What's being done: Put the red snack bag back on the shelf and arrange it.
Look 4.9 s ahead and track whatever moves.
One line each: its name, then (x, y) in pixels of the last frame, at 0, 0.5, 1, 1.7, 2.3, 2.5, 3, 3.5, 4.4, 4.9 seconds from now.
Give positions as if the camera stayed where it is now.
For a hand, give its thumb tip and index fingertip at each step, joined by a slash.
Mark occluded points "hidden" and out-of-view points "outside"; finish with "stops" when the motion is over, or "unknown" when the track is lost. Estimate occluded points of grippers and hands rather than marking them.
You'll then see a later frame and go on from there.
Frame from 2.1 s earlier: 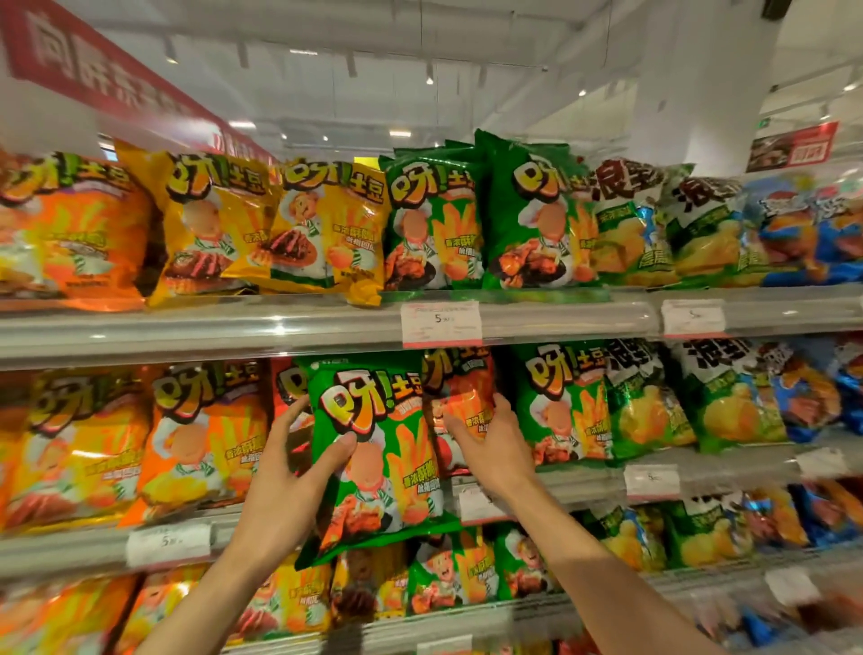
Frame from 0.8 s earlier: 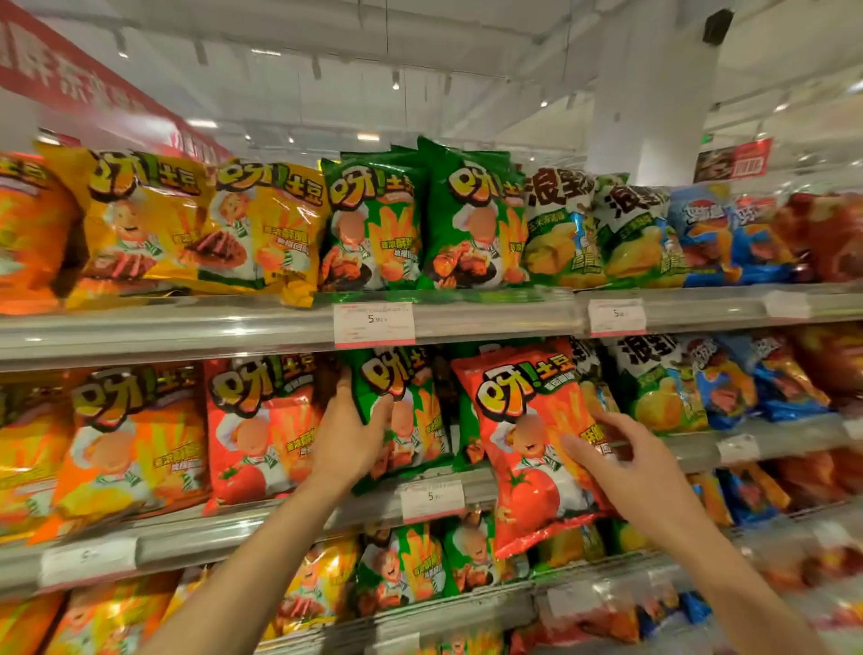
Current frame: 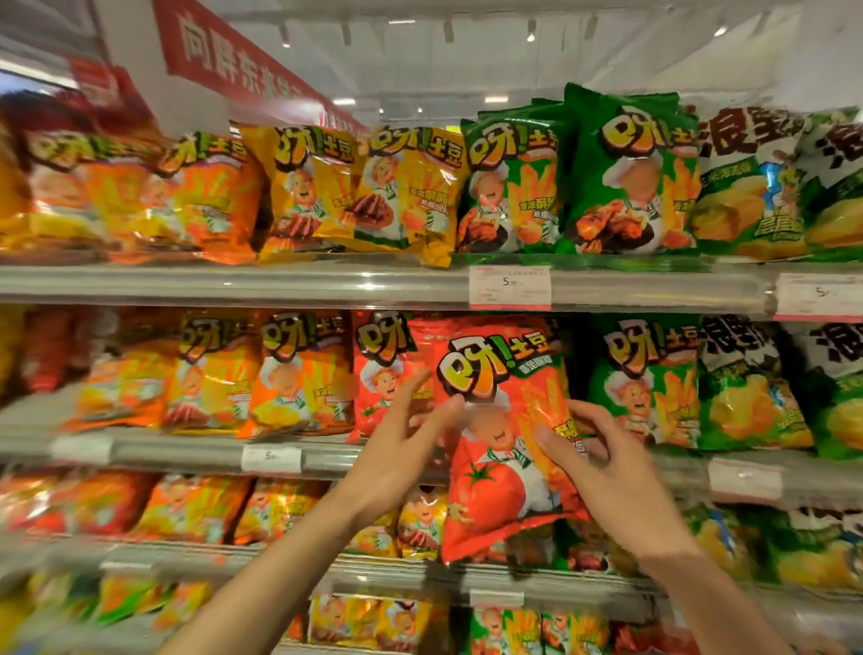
red tomato snack bag: (502, 432) (206, 439) outside (30, 367) (43, 366) stops
yellow steak snack bag: hidden outside outside outside outside outside outside outside (187, 400) (387, 405)
left hand: (458, 403)/(437, 361) (164, 434)/(140, 388) outside outside outside outside outside outside (148, 424)/(157, 412) (347, 417)/(351, 399)
right hand: (544, 432)/(555, 399) (207, 445)/(248, 409) outside/(19, 372) (21, 363)/(61, 337) outside outside outside outside (206, 417)/(239, 379) (396, 422)/(441, 389)

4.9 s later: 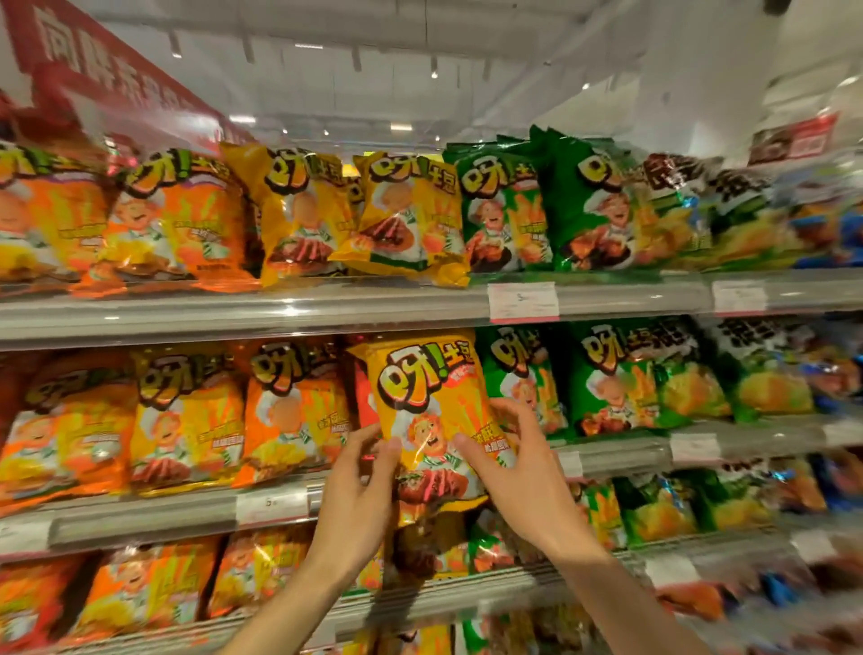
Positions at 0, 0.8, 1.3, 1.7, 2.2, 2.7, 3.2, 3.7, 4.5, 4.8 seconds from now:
red tomato snack bag: (365, 398) (402, 394) (407, 395) (325, 418) (233, 430) (248, 431) (206, 448) outside outside outside
yellow steak snack bag: (434, 421) (497, 415) (501, 411) (463, 403) (396, 395) (404, 399) (412, 400) stops
left hand: (393, 439)/(386, 421) (420, 415)/(365, 372) (410, 395)/(359, 350) (312, 429)/(267, 368) (211, 456)/(159, 388) (225, 456)/(175, 393) (173, 480)/(115, 420) outside outside outside
right hand: (457, 434)/(486, 399) (518, 425)/(547, 392) (530, 421)/(552, 388) (489, 406)/(513, 377) (408, 393)/(441, 373) (419, 411)/(447, 379) (217, 464)/(262, 395) outside outside outside

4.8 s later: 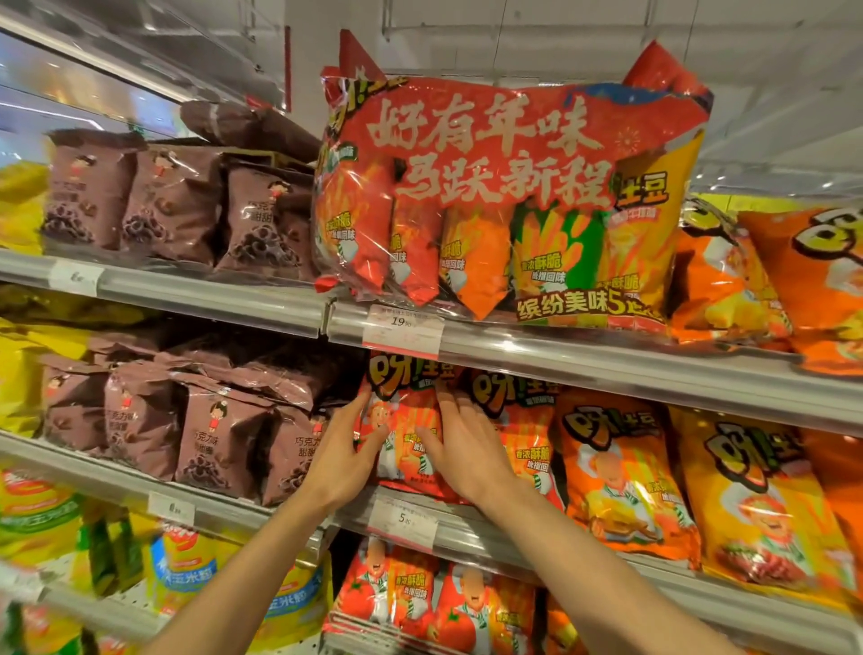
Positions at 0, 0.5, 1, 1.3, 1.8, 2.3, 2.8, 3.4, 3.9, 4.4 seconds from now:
red tomato snack bag: (522, 432) (488, 441) (507, 439) stops
yellow steak snack bag: (758, 500) (758, 500) (758, 500) (780, 504) (792, 508) (743, 510) (625, 500) outside outside outside
orange potato snack bag: (839, 493) (839, 493) (839, 493) (861, 524) outside (845, 515) (727, 487) (737, 492) (745, 497) (745, 497)
left hand: (388, 422)/(367, 381) (411, 424)/(400, 390) (706, 494)/(687, 438) (805, 513)/(726, 452) (834, 503)/(743, 436) (763, 492)/(697, 415) (638, 489)/(587, 412) outside/(832, 458) outside outside
right hand: (419, 421)/(441, 382) (503, 420)/(522, 377) (842, 492)/outside outside outside outside (709, 501)/(792, 484) outside outside outside

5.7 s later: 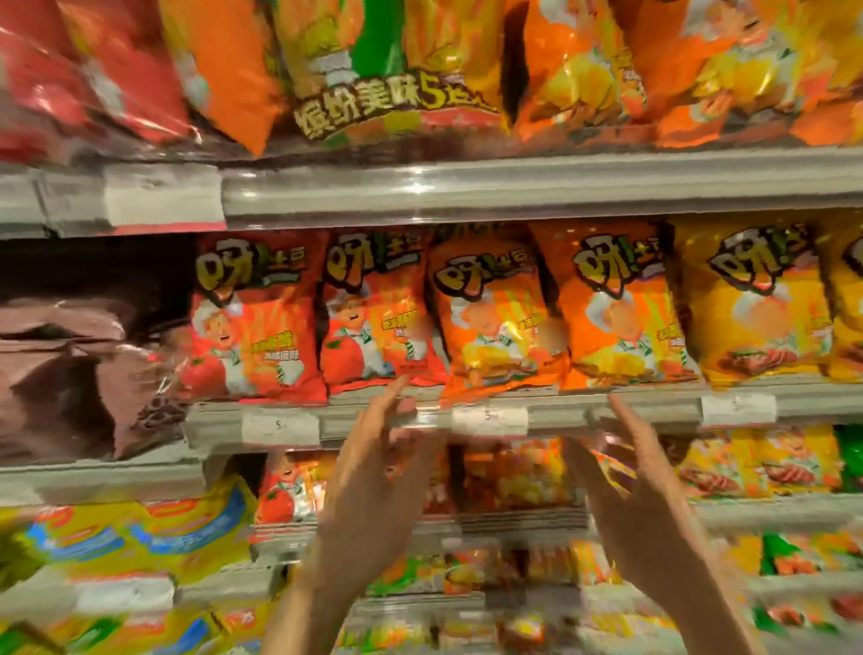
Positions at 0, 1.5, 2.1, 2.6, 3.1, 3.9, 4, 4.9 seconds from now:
red tomato snack bag: (380, 313) (380, 313) (380, 313) (368, 318) (379, 324) (381, 324) (376, 325) (366, 325)
red tomato snack bag: (256, 319) (243, 325) (244, 326) (230, 319) (230, 319) (229, 325) (235, 330) (237, 332)
left hand: (436, 438)/(413, 379) (220, 335)/(197, 249) (201, 342)/(204, 294) (288, 321)/(296, 288) (356, 312)/(332, 255) (297, 293)/(284, 255) (265, 300)/(261, 279) (262, 316)/(260, 288)
right hand: (567, 446)/(606, 391) (231, 343)/(280, 263) (241, 337)/(236, 279) (387, 290)/(420, 287) (377, 326)/(400, 254) (382, 334)/(409, 260) (375, 332)/(400, 262) (314, 306)/(338, 265)

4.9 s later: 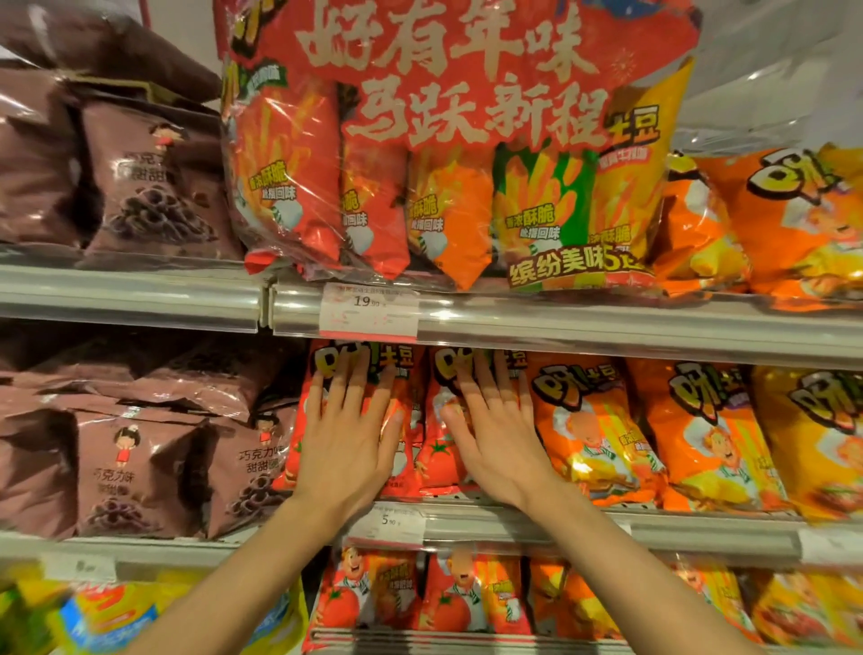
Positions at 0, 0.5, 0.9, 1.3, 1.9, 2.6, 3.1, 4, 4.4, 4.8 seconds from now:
left hand: (394, 410)/(385, 380) (588, 442)/(566, 390) (603, 441)/(560, 386) (610, 447)/(563, 366) (509, 408)/(496, 382) (508, 412)/(492, 382) (640, 432)/(631, 396) (748, 442)/(695, 369) (752, 426)/(689, 380) (643, 434)/(609, 413)
right hand: (447, 406)/(459, 367) (622, 427)/(636, 399) (622, 443)/(630, 384) (628, 449)/(633, 376) (599, 423)/(604, 375) (548, 420)/(561, 408) (716, 405)/(744, 382) (777, 455)/(771, 365) (768, 443)/(765, 380) (688, 437)/(679, 396)

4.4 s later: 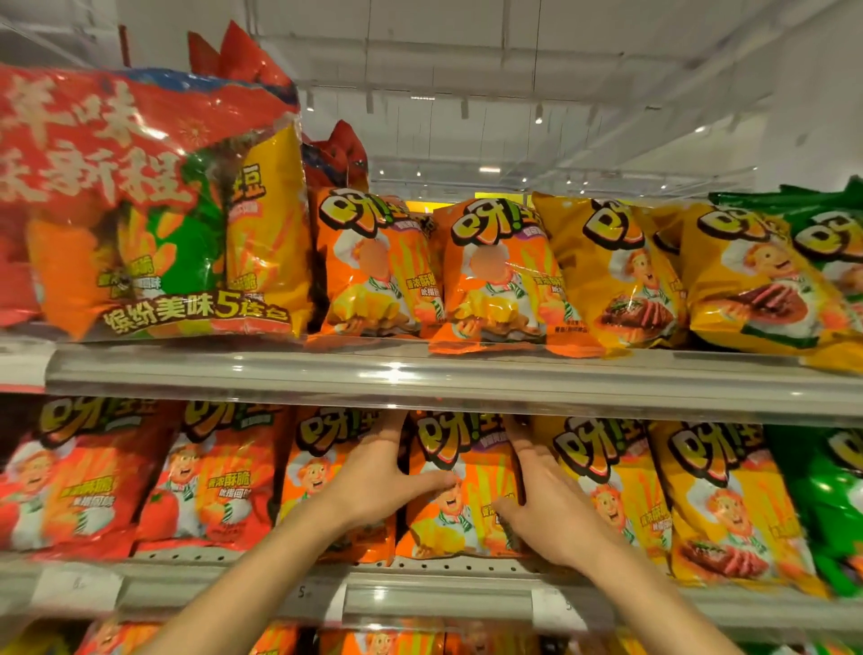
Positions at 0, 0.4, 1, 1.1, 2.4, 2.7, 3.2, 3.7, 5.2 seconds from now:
yellow steak snack bag: (728, 502) (728, 502) (728, 502) (728, 502) (728, 502) (728, 502) (728, 502) (728, 502) (698, 502)
yellow steak snack bag: (610, 486) (610, 486) (610, 486) (610, 486) (600, 492) (600, 495) (597, 493) (587, 492) (625, 482)
orange potato snack bag: (462, 486) (461, 483) (453, 483) (452, 483) (469, 478) (469, 478) (476, 483) (468, 481) (561, 489)
left hand: (458, 474)/(430, 425) (371, 484)/(367, 461) (367, 480)/(363, 452) (371, 473)/(365, 446) (608, 487)/(563, 435) (608, 494)/(567, 446) (514, 468)/(493, 436) (502, 463)/(482, 433) (716, 481)/(682, 438)
right hand: (493, 491)/(509, 424) (406, 486)/(426, 442) (412, 470)/(422, 430) (435, 464)/(447, 434) (618, 500)/(631, 465) (615, 508)/(625, 455) (587, 471)/(580, 445) (549, 470)/(557, 438) (786, 484)/(777, 425)

